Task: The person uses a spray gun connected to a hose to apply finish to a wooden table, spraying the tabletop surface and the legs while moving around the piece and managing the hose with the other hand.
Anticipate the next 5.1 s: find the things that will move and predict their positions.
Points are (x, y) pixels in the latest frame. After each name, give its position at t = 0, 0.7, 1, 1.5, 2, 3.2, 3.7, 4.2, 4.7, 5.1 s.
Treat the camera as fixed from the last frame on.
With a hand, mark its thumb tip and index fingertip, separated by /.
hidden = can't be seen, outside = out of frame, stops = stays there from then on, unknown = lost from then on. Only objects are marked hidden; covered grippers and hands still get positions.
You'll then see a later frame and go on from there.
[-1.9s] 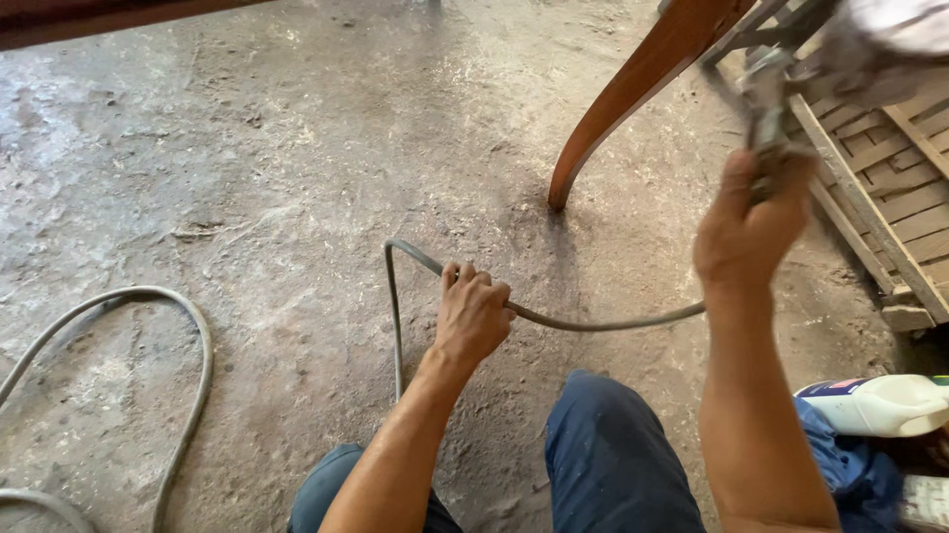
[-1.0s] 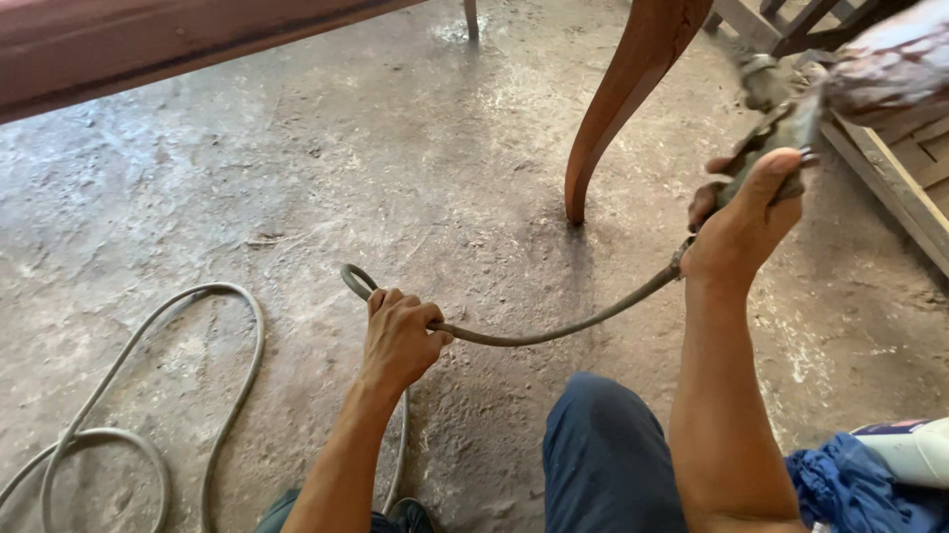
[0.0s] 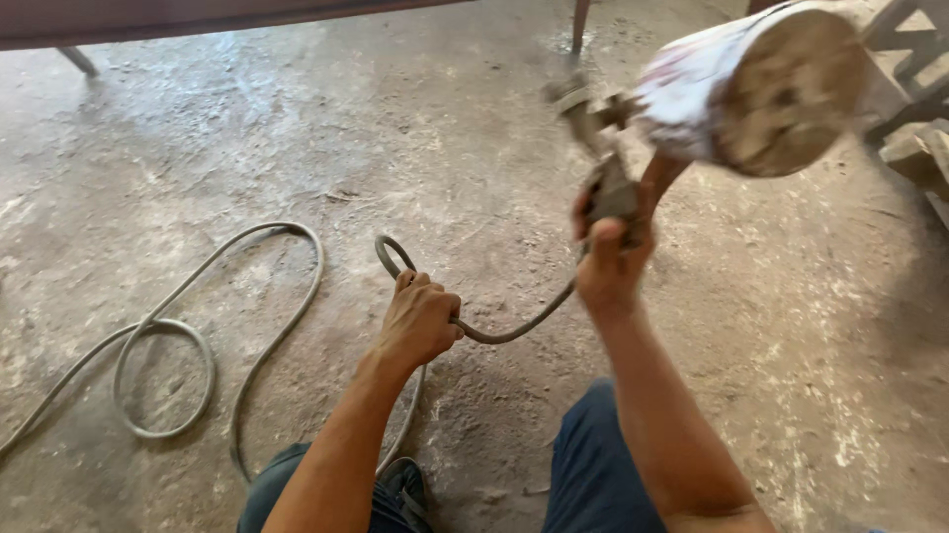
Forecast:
spray gun with paint cup: (645, 113) (866, 117) (636, 108) (195, 190) outside (68, 282) (378, 275) (807, 187) (342, 227) outside
long grey air hose: (396, 272) (378, 343) (248, 412) outside outside outside outside outside outside outside
left hand: (462, 335)/(453, 327) (465, 381)/(455, 368) (367, 419)/(354, 415) outside outside outside outside outside outside outside
right hand: (613, 227)/(592, 190) (889, 140)/(845, 143) (615, 167)/(608, 155) (171, 288)/(211, 243) outside (27, 345)/(84, 306) (311, 336)/(365, 305) (842, 174)/(801, 193) (291, 304)/(326, 309) outside

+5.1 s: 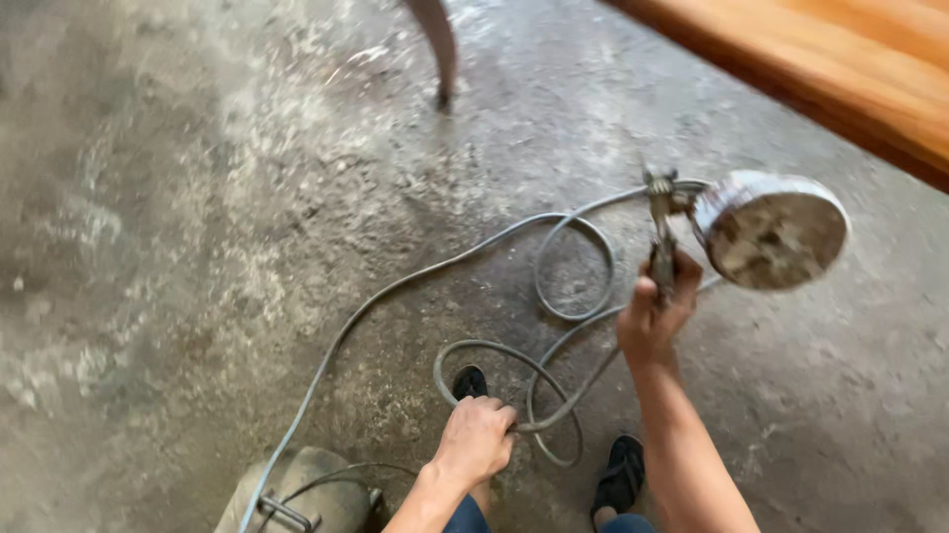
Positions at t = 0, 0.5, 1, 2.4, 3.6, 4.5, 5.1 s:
spray gun with paint cup: (704, 215) (478, 56) (710, 197) (933, 388) (499, 134) (503, 30) (430, 122)
long grey air hose: (449, 398) (447, 340) (493, 326) (569, 388) (445, 269) (317, 284) (298, 221)
left hand: (513, 437)/(508, 428) (508, 332)/(501, 329) (549, 348)/(543, 345) (618, 453)/(620, 442) (507, 272)/(497, 265) (385, 297)/(377, 290) (352, 239)/(353, 232)
right hand: (644, 285)/(664, 254) (458, 106)/(487, 75) (632, 236)/(662, 209) (861, 441)/(841, 419) (499, 162)/(509, 135) (465, 126)/(490, 88) (420, 153)/(444, 135)

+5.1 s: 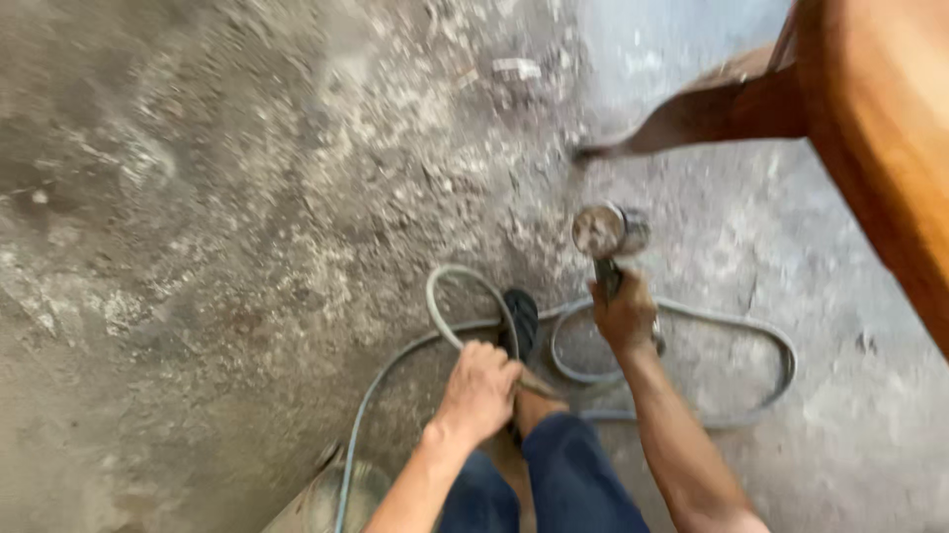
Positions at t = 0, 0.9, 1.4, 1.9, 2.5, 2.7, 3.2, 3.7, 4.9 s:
spray gun with paint cup: (608, 241) (613, 194) hidden (658, 520) outside outside outside outside outside
long grey air hose: (452, 338) (196, 194) outside outside outside outside outside outside outside
left hand: (513, 383)/(517, 378) (186, 152)/(173, 154) unknown
right hand: (586, 272)/(618, 261) (468, 225)/(514, 214) unknown

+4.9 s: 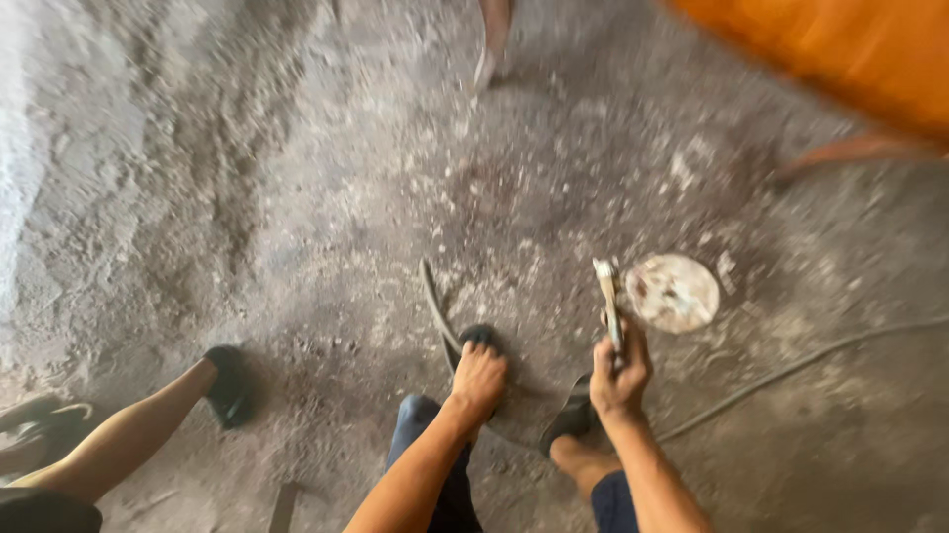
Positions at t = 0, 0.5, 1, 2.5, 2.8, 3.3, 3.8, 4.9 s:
spray gun with paint cup: (641, 293) (591, 317) (488, 101) (681, 33) outside (581, 57) (563, 102) outside
long grey air hose: (448, 333) (447, 372) (464, 203) (438, 199) (439, 202) (422, 216) (438, 201) (536, 194)
left hand: (503, 373)/(502, 369) (518, 409)/(512, 406) (524, 234)/(526, 234) (492, 236)/(491, 242) (496, 241)/(492, 242) (474, 254)/(475, 253) (484, 245)/(487, 242) (580, 253)/(578, 244)
right hand: (607, 345)/(612, 325) (576, 360)/(586, 330) (482, 134)/(509, 128) (680, 73)/(633, 59) (709, 27)/(634, 30) (594, 55)/(558, 81) (544, 130)/(537, 141) (846, 343)/(856, 309)

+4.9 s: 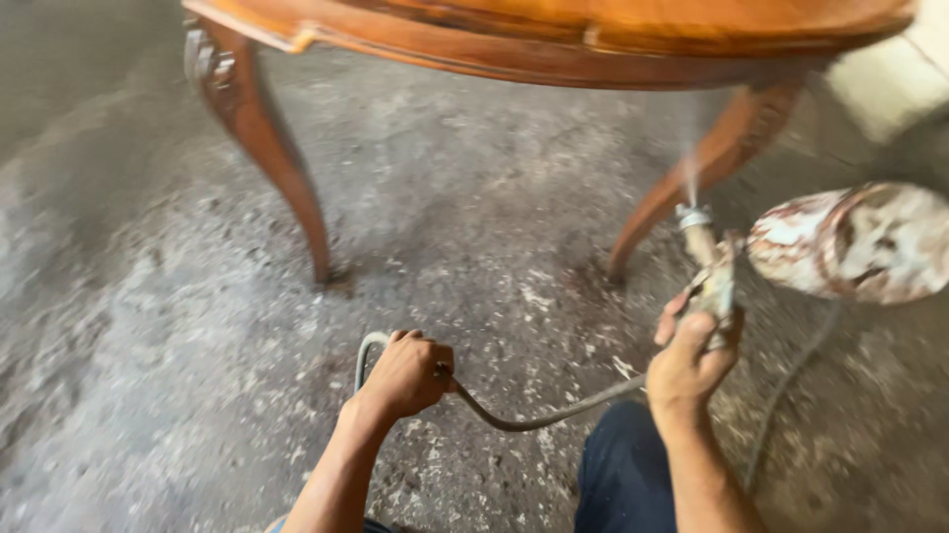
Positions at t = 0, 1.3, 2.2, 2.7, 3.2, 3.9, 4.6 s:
spray gun with paint cup: (753, 252) (224, 89) (813, 240) (613, 215) (315, 184) (761, 218) (831, 254)
long grey air hose: (378, 338) (323, 338) (406, 331) (365, 333) (341, 330) (422, 334) (423, 339)
left hand: (452, 386)/(445, 376) (413, 358)/(399, 357) (490, 371)/(476, 364) (441, 370)/(435, 362) (418, 350)/(416, 346) (497, 381)/(486, 373) (502, 382)/(489, 372)
right hand: (705, 313)/(694, 293) (245, 150)/(280, 154) (810, 269)/(784, 256) (592, 295)/(584, 251) (279, 179)/(295, 179) (776, 270)/(740, 251) (837, 283)/(768, 275)

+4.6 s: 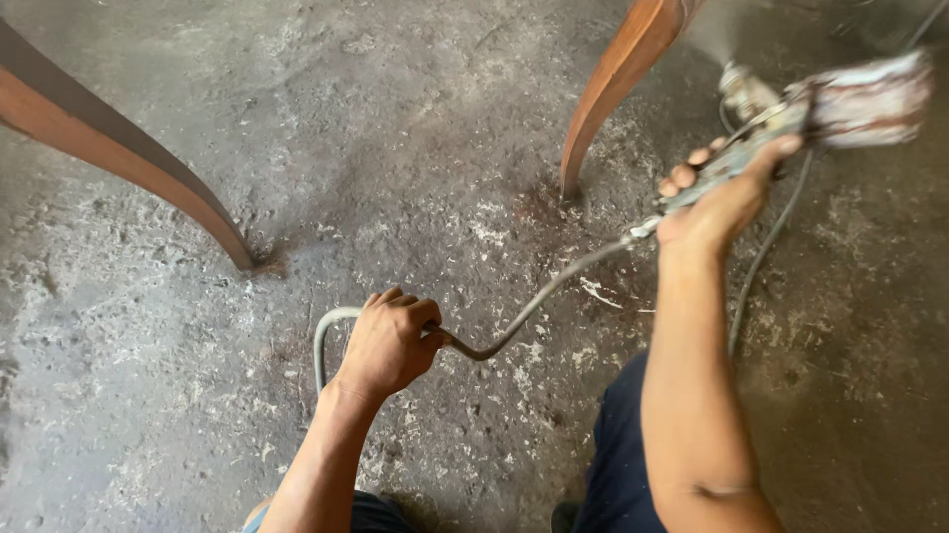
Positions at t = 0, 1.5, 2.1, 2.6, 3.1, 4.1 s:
spray gun with paint cup: (798, 113) (548, 139) (596, 90) (609, 140) (717, 143) (738, 151)
long grey air hose: (347, 312) (383, 306) (396, 295) stops
left hand: (448, 338)/(432, 331) (467, 337)/(450, 330) (475, 322)/(459, 321) (474, 321)/(464, 325) (477, 320)/(466, 324) (477, 336)/(472, 327)
right hand: (806, 148)/(726, 154) (522, 180)/(560, 183) (561, 155)/(602, 155) (575, 193)/(588, 201) (643, 190)/(654, 160) (720, 189)/(672, 197)

